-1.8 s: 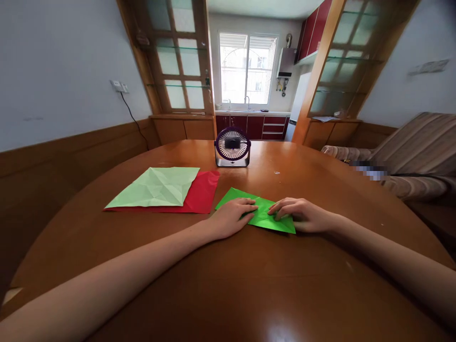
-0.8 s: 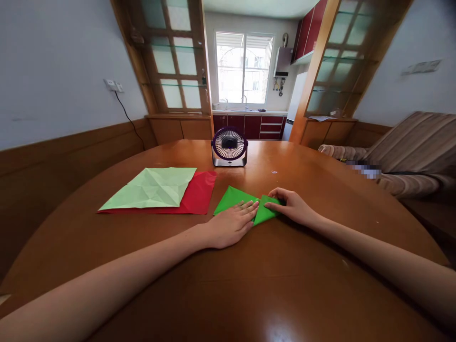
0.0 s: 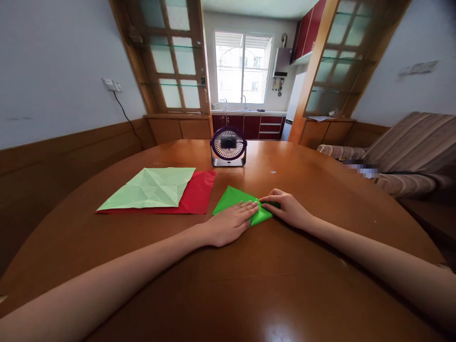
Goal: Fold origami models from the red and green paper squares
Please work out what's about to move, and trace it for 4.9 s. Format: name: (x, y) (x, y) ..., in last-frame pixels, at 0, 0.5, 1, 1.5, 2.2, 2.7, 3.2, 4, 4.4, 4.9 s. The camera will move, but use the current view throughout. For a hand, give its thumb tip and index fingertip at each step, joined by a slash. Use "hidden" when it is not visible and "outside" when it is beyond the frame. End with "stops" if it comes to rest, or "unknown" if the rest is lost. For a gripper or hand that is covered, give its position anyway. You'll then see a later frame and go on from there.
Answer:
left hand: (252, 222)/(261, 209) (258, 224)/(262, 208) (255, 220)/(263, 209) (256, 219)/(261, 210) (257, 222)/(261, 213) (256, 229)/(261, 219) (255, 230)/(261, 215) (257, 229)/(262, 215) (263, 228)/(261, 213) (260, 231)/(262, 214)
right hand: (263, 206)/(258, 204) (263, 205)/(256, 204) (262, 205)/(256, 204) (262, 205)/(256, 204) (263, 205)/(257, 204) (268, 224)/(259, 223) (276, 223)/(274, 225) (292, 206)/(301, 215) (284, 218)/(273, 216) (277, 228)/(262, 227)

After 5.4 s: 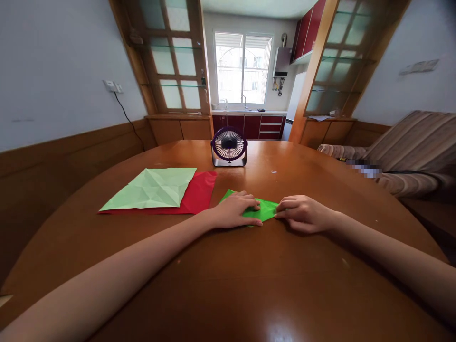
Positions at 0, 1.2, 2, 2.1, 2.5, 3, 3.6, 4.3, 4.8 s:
bright green folded origami paper: (261, 210) (256, 200) (257, 212) (256, 213) (260, 215) (259, 214) (255, 216) stops
left hand: (264, 227)/(260, 212) (256, 217)/(256, 218) (239, 212)/(239, 216) unknown
right hand: (288, 220)/(276, 221) (288, 200)/(287, 207) (260, 191)/(261, 192) (260, 196)/(263, 196) (261, 205)/(269, 196) (264, 198)/(263, 197) (272, 218)/(263, 216) (271, 225)/(261, 217) (270, 223)/(264, 216)

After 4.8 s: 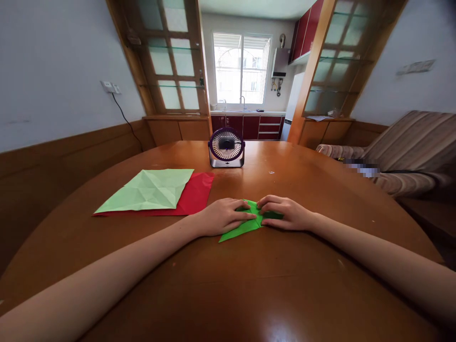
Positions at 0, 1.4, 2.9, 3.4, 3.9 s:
bright green folded origami paper: (252, 219) (256, 218) (255, 216) (258, 199) (253, 197)
left hand: (245, 222)/(258, 219) (244, 222)/(258, 221) (245, 221)/(244, 216) (242, 207)/(240, 210) (244, 208)/(236, 203)
right hand: (266, 225)/(260, 218) (281, 217)/(274, 217) (257, 210)/(249, 212) (265, 209)/(256, 203) (257, 204)/(259, 180)

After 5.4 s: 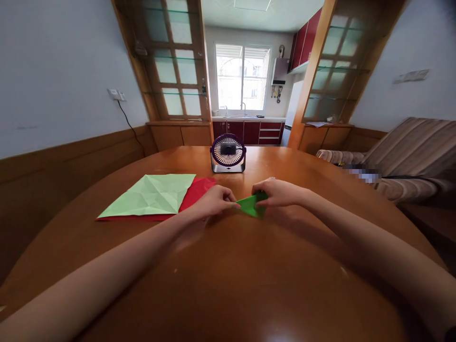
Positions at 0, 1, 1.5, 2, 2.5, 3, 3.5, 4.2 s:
bright green folded origami paper: (249, 203) (240, 192) (238, 191) (236, 194) (235, 194) (235, 195) (239, 205) (244, 210)
left hand: (241, 207)/(235, 207) (237, 188)/(237, 185) (236, 185)/(235, 185) (239, 188)/(236, 187) (234, 185)/(235, 185) (229, 180)/(230, 183) (230, 190)/(227, 188) (235, 210)/(245, 201)
right hand: (257, 205)/(256, 201) (248, 193)/(248, 193) (248, 193)/(247, 190) (247, 196)/(246, 194) (249, 196)/(249, 195) (251, 198)/(251, 198) (253, 203)/(254, 203) (254, 208)/(253, 205)

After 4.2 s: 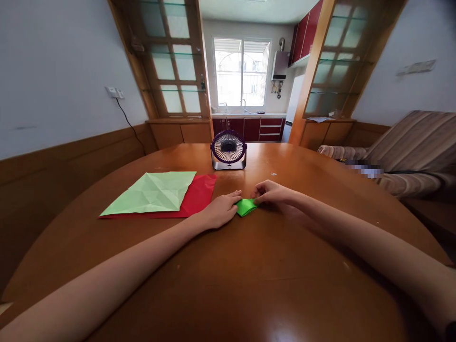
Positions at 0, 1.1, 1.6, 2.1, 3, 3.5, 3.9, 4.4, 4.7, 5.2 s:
left hand: (236, 207)/(246, 198) (244, 213)/(249, 200) (246, 228)/(253, 213) (243, 218)/(245, 200) (243, 228)/(239, 199) (243, 233)/(236, 198) (241, 229)/(236, 199) (231, 208)/(236, 211) (229, 207)/(234, 208) (225, 208)/(228, 209)
right hand: (255, 204)/(254, 201) (258, 207)/(255, 209) (260, 207)/(255, 208) (252, 204)/(254, 205) (251, 207)/(249, 203) (240, 225)/(237, 199) (241, 227)/(239, 199) (247, 211)/(242, 206) (246, 212)/(241, 202) (248, 207)/(250, 210)

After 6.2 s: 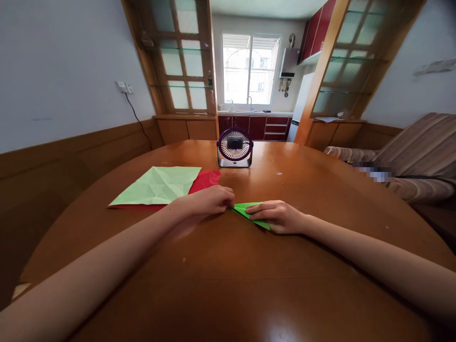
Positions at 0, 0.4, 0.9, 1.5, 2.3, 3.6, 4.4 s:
left hand: (223, 206)/(230, 211) (224, 206)/(228, 215) (223, 208)/(224, 216) (226, 210)/(225, 216) (243, 212)/(228, 211) (238, 210)/(226, 212) (236, 202)/(225, 204)

